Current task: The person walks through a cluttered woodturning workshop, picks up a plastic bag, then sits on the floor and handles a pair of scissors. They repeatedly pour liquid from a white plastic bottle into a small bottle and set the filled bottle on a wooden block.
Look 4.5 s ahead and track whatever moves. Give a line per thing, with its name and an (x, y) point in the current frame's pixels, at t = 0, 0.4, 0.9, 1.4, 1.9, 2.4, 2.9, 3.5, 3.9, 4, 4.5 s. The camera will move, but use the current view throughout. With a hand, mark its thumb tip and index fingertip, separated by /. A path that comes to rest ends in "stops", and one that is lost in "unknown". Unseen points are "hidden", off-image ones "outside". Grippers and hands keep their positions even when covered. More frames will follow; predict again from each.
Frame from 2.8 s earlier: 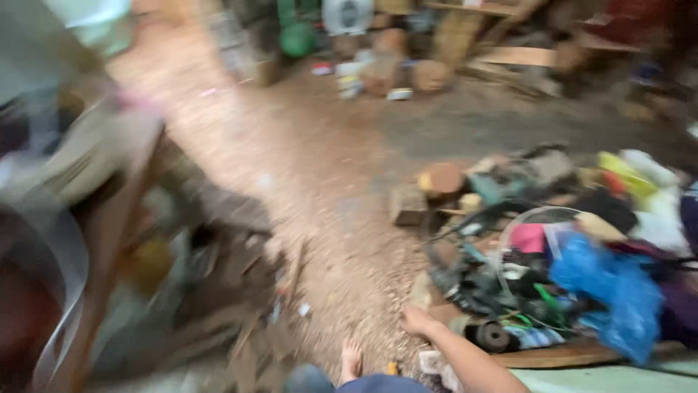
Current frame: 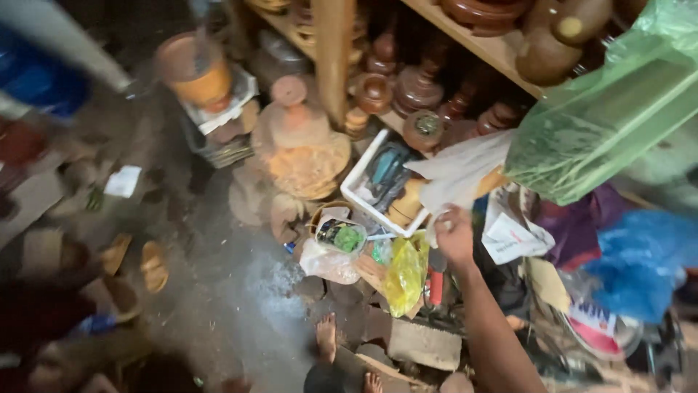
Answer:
translucent white plastic bag: (464, 172) (423, 211) (414, 210) (420, 197) (424, 201) (432, 215) (433, 223) (427, 223) (433, 229) (437, 232) (446, 236)
right hand: (444, 221)/(445, 220) (495, 279)/(485, 273) (431, 234)/(420, 230) (407, 234)/(402, 228) (417, 244)/(412, 240) (433, 260)/(430, 259) (445, 247)/(444, 250) (447, 245)/(450, 244) (436, 280)/(444, 271) (438, 292)/(448, 280) (445, 291)/(450, 288)

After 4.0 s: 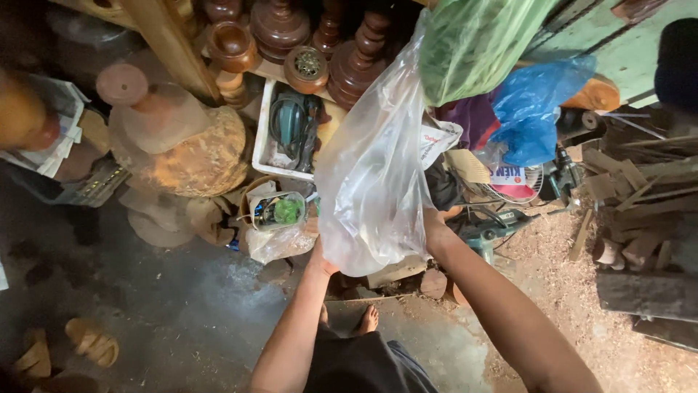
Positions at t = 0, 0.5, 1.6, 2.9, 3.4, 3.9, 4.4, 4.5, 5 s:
translucent white plastic bag: (373, 180) (384, 183) (446, 154) hidden hidden hidden hidden hidden hidden
small white plastic bottle: hidden hidden (539, 319) outside outside outside outside outside outside
left hand: (344, 222)/(355, 218) (339, 217)/(353, 212) (343, 254)/(352, 257) outside outside unknown
right hand: (396, 229)/(400, 214) (403, 228)/(405, 221) (546, 302)/(530, 269) outside outside outside outside outside outside

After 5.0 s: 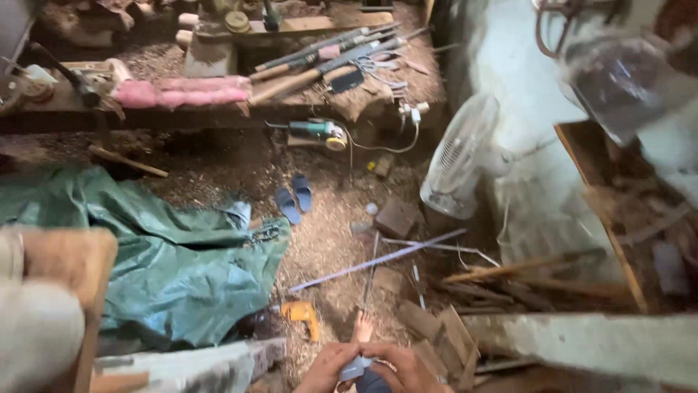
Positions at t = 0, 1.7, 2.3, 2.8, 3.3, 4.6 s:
small white plastic bottle: (353, 369) hidden hidden (264, 57) outside hidden
scissors with teal handles: (369, 63) (369, 63) (373, 62) (367, 49) outside outside
right hand: (376, 364)/(370, 349) (369, 84)/(373, 89) (368, 72)/(387, 78) (370, 56)/(365, 65) outside (267, 9)/outside

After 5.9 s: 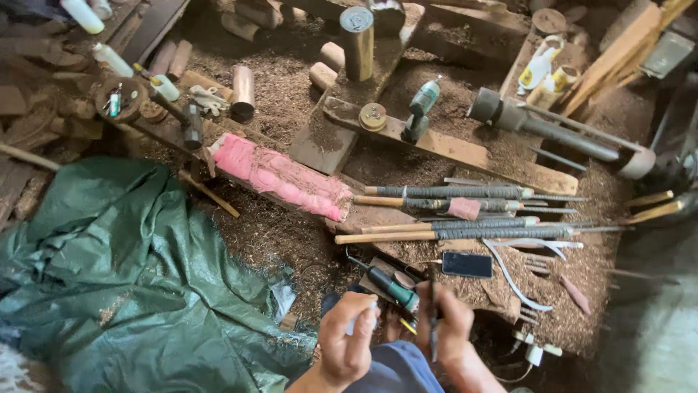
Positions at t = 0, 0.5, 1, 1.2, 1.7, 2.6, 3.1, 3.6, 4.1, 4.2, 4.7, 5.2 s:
small white plastic bottle: (357, 322) (338, 380) (322, 378) (316, 371) hidden hidden hidden hidden hidden hidden (325, 360) (315, 387)
scissors with teal handles: (433, 319) (432, 307) (397, 330) (377, 341) (364, 334) (365, 335) (377, 332) (384, 322) (373, 329) (374, 332) (384, 328) (428, 313)
left hand: (370, 311)/(375, 304) (356, 377)/(355, 373) (334, 385)/(339, 378) (331, 368)/(332, 355) (350, 349)/(330, 336) (346, 358)/(340, 346) (348, 346)/(346, 331) (340, 336)/(342, 329) (349, 343)/(350, 329) (347, 349)/(352, 330) (344, 355)/(354, 343) (327, 392)/(321, 384)
right hand: (416, 299)/(418, 297) (415, 300)/(432, 276) (378, 357)/(388, 293) (367, 357)/(368, 306) (354, 364)/(356, 296) (362, 372)/(355, 297) (369, 361)/(370, 300) (392, 326)/(378, 293) (369, 365)/(361, 293) (372, 371)/(363, 298) (378, 344)/(379, 304) (405, 335)/(424, 276)

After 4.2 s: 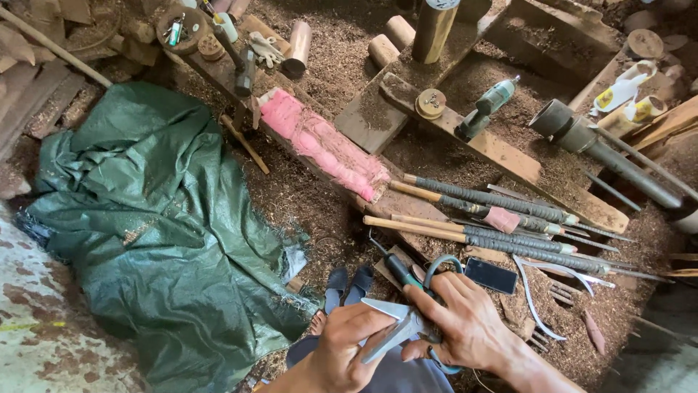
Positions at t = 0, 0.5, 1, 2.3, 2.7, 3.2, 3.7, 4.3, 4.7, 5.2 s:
small white plastic bottle: hidden (363, 338) (361, 363) hidden hidden hidden hidden hidden (349, 342) (349, 330)
scissors with teal handles: (413, 322) (421, 321) (470, 318) (391, 345) (393, 346) (402, 343) (399, 333) (400, 326) (415, 318) (443, 318)
left hand: (389, 333)/(398, 316) (383, 337)/(395, 329) (372, 371)/(368, 362) (371, 356)/(359, 345) (372, 353)/(363, 336) (369, 342)/(368, 331) (371, 344)/(371, 331) (367, 334)/(368, 327) (372, 334)/(370, 327) (370, 373)/(360, 371)
right hand: (403, 359)/(409, 287) (410, 335)/(422, 296) (439, 333)/(474, 280) (383, 366)/(385, 305) (387, 369)/(389, 309) (401, 356)/(401, 316) (399, 346)/(403, 304) (406, 327)/(401, 293) (417, 326)/(415, 297) (413, 333)/(437, 285)

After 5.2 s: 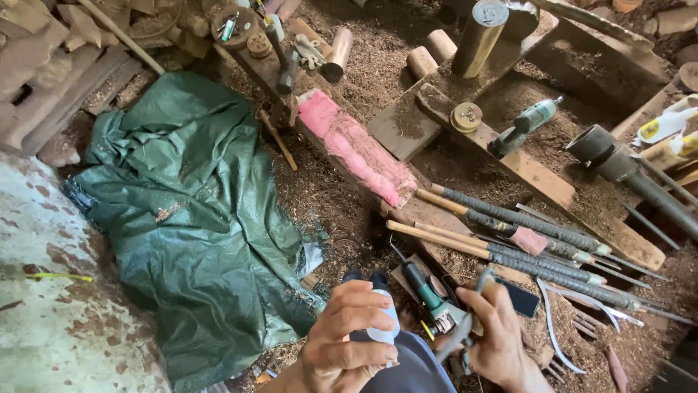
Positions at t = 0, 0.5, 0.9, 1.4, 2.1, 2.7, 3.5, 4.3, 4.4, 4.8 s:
small white plastic bottle: (381, 319) (363, 336) (363, 334) (362, 332) (367, 337) (364, 345) (361, 355) (366, 362) (366, 362) (375, 328)
scissors with teal handles: (467, 325) (424, 353) (423, 352) (420, 350) (422, 355) (422, 351) (416, 367) (415, 375) (414, 372) (433, 309)
left hand: (397, 363)/(389, 358) (392, 366)/(379, 353) (392, 364)/(383, 347) (392, 351)/(379, 340) (394, 361)/(386, 348) (385, 355)/(382, 339) (390, 380)/(381, 368) (391, 389)/(382, 376) (391, 390)/(382, 377) (402, 343)/(391, 325)
right hand: (434, 337)/(465, 292) (415, 371)/(430, 318) (420, 372)/(429, 313) (421, 372)/(429, 309) (431, 366)/(427, 326) (416, 377)/(420, 319) outside/(401, 332) (418, 392)/(412, 352) (418, 390)/(413, 350) (420, 333)/(416, 288)

